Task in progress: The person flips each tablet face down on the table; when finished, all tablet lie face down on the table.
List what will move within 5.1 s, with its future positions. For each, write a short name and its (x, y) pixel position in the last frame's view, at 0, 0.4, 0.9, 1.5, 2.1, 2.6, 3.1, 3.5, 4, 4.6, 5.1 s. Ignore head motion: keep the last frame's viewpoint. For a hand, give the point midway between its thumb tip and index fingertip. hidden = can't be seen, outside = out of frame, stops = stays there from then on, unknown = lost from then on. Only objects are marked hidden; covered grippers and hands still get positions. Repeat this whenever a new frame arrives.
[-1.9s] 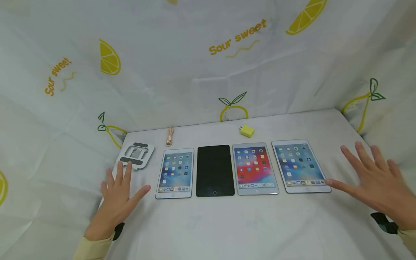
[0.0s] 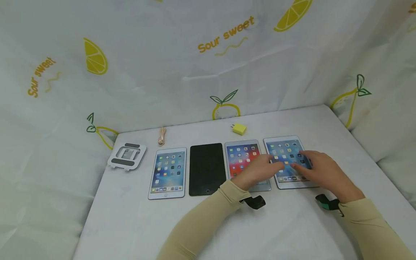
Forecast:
large gold tablet with blue screen: (291, 162) (291, 162) (289, 162) (289, 161) (284, 159) (282, 159) (279, 158) (279, 158) (278, 158) stops
left hand: (285, 162) (287, 160) (287, 159) (287, 160) (283, 155) (281, 153) (281, 152) (282, 151) (281, 150) (281, 147) (279, 143)
right hand: (304, 160) (302, 160) (300, 161) (297, 158) (287, 157) (283, 157) (281, 157) stops

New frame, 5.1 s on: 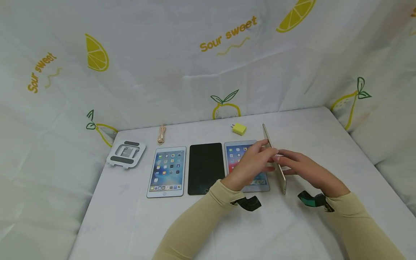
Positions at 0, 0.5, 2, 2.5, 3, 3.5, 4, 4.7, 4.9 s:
large gold tablet with blue screen: (275, 158) (279, 158) (292, 163) stops
left hand: (279, 144) (284, 145) (287, 161) (289, 164) (288, 166) (266, 159) (240, 154) stops
right hand: (279, 154) (287, 151) (317, 160) (315, 162) (314, 162) (281, 154) (252, 158) stops

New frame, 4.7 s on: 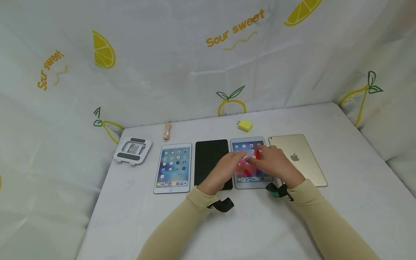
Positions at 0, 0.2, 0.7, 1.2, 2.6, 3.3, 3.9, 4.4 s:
gold tablet with red screen: (252, 162) (252, 162) (251, 161) (249, 159) (244, 154) stops
left hand: (248, 153) (247, 152) (242, 148) (239, 145) (238, 140) (239, 139) (241, 140) (247, 143)
right hand: (257, 156) (257, 156) (256, 155) (249, 156) (243, 151) (241, 150) (241, 149) (248, 146)

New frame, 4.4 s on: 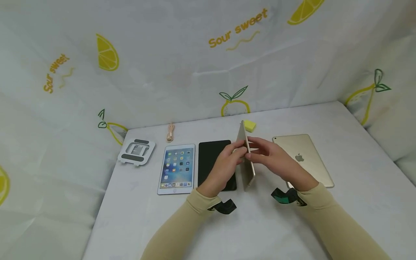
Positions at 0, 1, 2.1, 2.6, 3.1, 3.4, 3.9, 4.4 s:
gold tablet with red screen: (245, 154) (258, 161) stops
left hand: (250, 144) (251, 154) (251, 154) (251, 155) (217, 154) (214, 156) (212, 154) (207, 149)
right hand: (251, 146) (277, 155) (278, 160) (271, 161) (233, 154) (225, 157) stops

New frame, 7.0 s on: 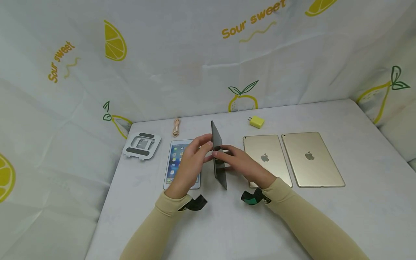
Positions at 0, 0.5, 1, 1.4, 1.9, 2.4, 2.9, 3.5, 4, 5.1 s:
dark gray tablet with black screen: (218, 155) (218, 155) (225, 154) (230, 155) (235, 156) (232, 159) (228, 160) stops
left hand: (216, 139) (218, 140) (227, 145) (231, 151) (231, 154) (227, 154) (222, 153) stops
right hand: (221, 150) (221, 150) (229, 146) (238, 146) (248, 148) (248, 151) (247, 156) (247, 159) (244, 161) (239, 167)

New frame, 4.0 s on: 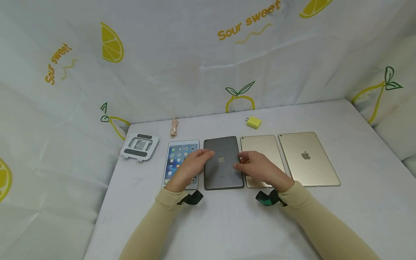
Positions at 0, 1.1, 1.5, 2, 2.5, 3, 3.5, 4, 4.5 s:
left hand: (218, 153) (218, 153) (218, 153) (203, 151) (176, 157) (174, 156) (172, 154) (171, 151) (171, 147)
right hand: (241, 161) (236, 167) (236, 166) (224, 157) (192, 161) (191, 162) (189, 161) (190, 160) (190, 157)

